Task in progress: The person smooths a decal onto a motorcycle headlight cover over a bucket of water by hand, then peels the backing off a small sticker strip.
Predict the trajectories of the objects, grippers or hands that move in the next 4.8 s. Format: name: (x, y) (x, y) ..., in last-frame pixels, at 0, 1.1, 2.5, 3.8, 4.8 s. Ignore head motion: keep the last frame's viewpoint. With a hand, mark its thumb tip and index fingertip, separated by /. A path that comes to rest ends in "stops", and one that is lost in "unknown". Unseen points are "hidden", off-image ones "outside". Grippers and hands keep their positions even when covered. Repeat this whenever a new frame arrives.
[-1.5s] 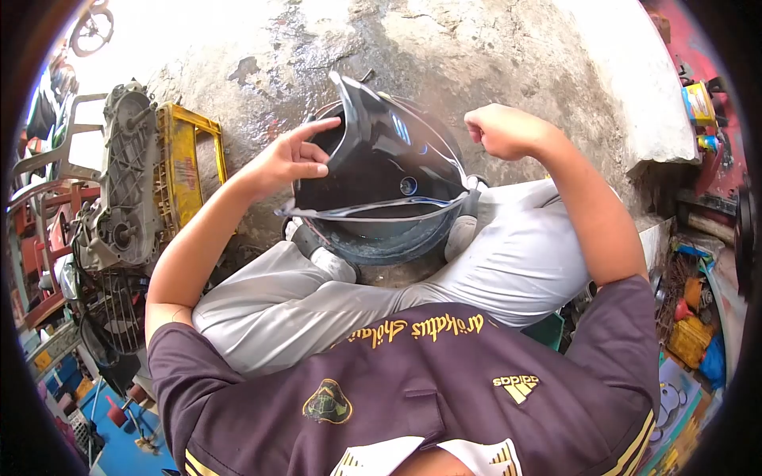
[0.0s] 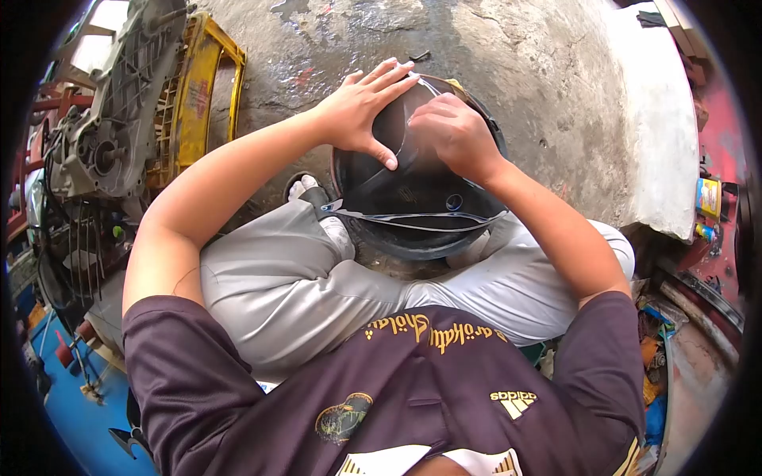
black motorcycle headlight cover with blue decals: (407, 173) (407, 173) (412, 173) (435, 174) (436, 176)
left hand: (389, 170)/(415, 76) (386, 169)/(415, 77) (387, 164)/(415, 79) (413, 189)/(453, 144) (414, 190)/(452, 146)
right hand: (425, 132)/(417, 127) (415, 152)/(411, 145) (452, 169)/(437, 157) (504, 179)/(501, 176) (498, 186)/(498, 184)

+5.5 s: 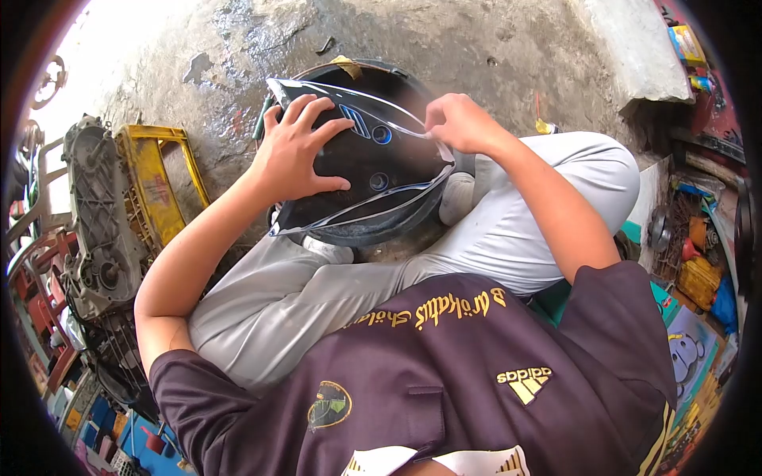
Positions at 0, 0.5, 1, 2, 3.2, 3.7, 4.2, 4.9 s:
right hand: (433, 135)/(432, 131) (416, 127)/(418, 116) (414, 131)/(427, 120) (421, 135)/(437, 128) (412, 132)/(436, 130) (417, 130)/(424, 127) (447, 145)/(426, 134) (450, 147)/(416, 129)

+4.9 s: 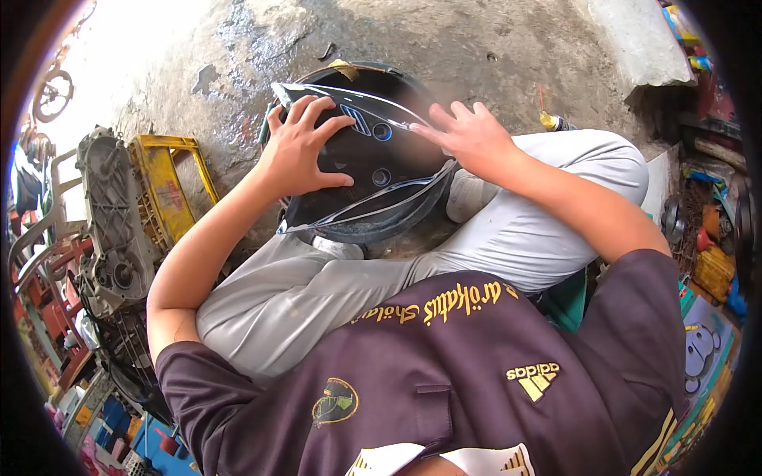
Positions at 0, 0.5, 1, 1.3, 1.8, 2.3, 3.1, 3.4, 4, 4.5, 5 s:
right hand: (448, 140)/(413, 124) (465, 133)/(421, 128) (460, 135)/(412, 124) (435, 134)/(391, 120) (454, 138)/(410, 125) (412, 121)/(372, 108) (413, 120)/(366, 105) (445, 133)/(396, 119) (393, 113)/(355, 103) (454, 130)/(405, 121) (421, 123)/(377, 111)

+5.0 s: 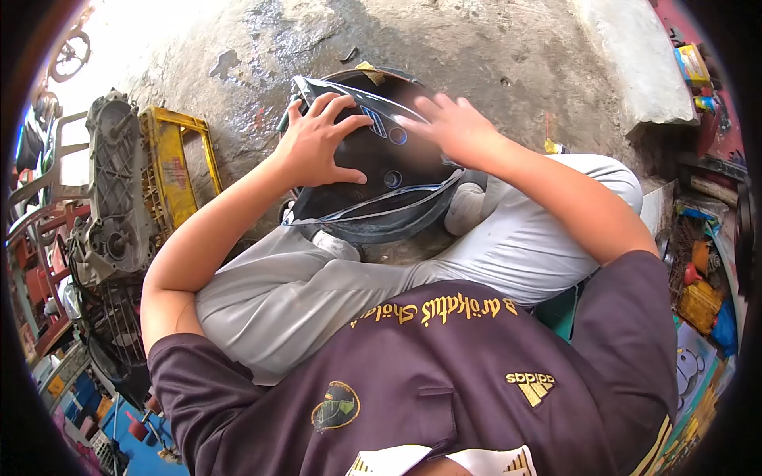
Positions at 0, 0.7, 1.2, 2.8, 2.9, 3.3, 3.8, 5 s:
right hand: (438, 134)/(399, 117) (469, 145)/(427, 131) (463, 148)/(421, 131) (454, 136)/(412, 128) (459, 138)/(416, 130) (462, 139)/(421, 129) (468, 144)/(428, 133) (447, 136)/(403, 120)

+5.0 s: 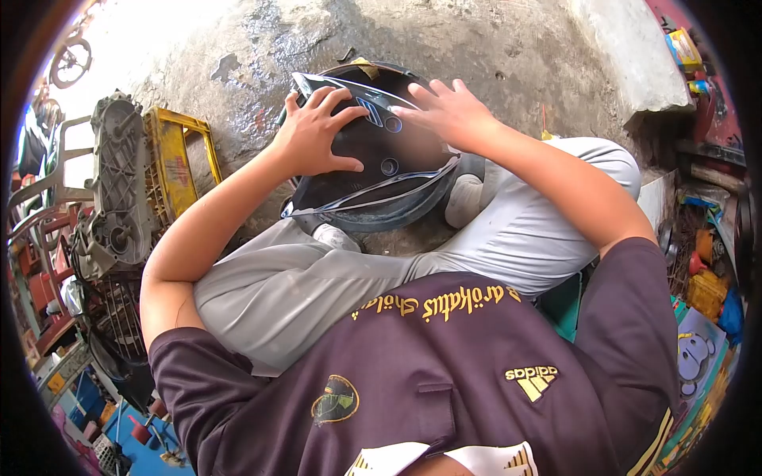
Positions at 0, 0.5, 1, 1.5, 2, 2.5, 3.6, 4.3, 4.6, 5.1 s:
right hand: (441, 124)/(397, 110) (441, 121)/(398, 110) (440, 126)/(397, 109) (425, 118)/(384, 100) (411, 106)/(374, 97) (434, 122)/(392, 105) (474, 135)/(426, 124) (456, 124)/(407, 115) (470, 134)/(419, 123) (415, 110)/(372, 96)

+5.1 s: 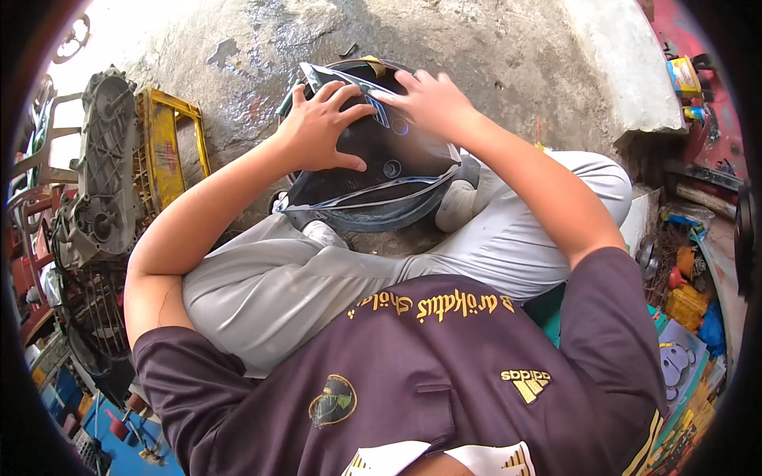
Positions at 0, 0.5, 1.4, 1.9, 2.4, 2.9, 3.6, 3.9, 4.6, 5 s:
right hand: (421, 113)/(379, 94) (400, 102)/(364, 85) (417, 112)/(378, 97) (384, 92)/(346, 75) (408, 106)/(369, 88) (435, 124)/(398, 106) (454, 136)/(413, 118) (439, 126)/(401, 106) (446, 128)/(408, 111) (450, 128)/(408, 115)

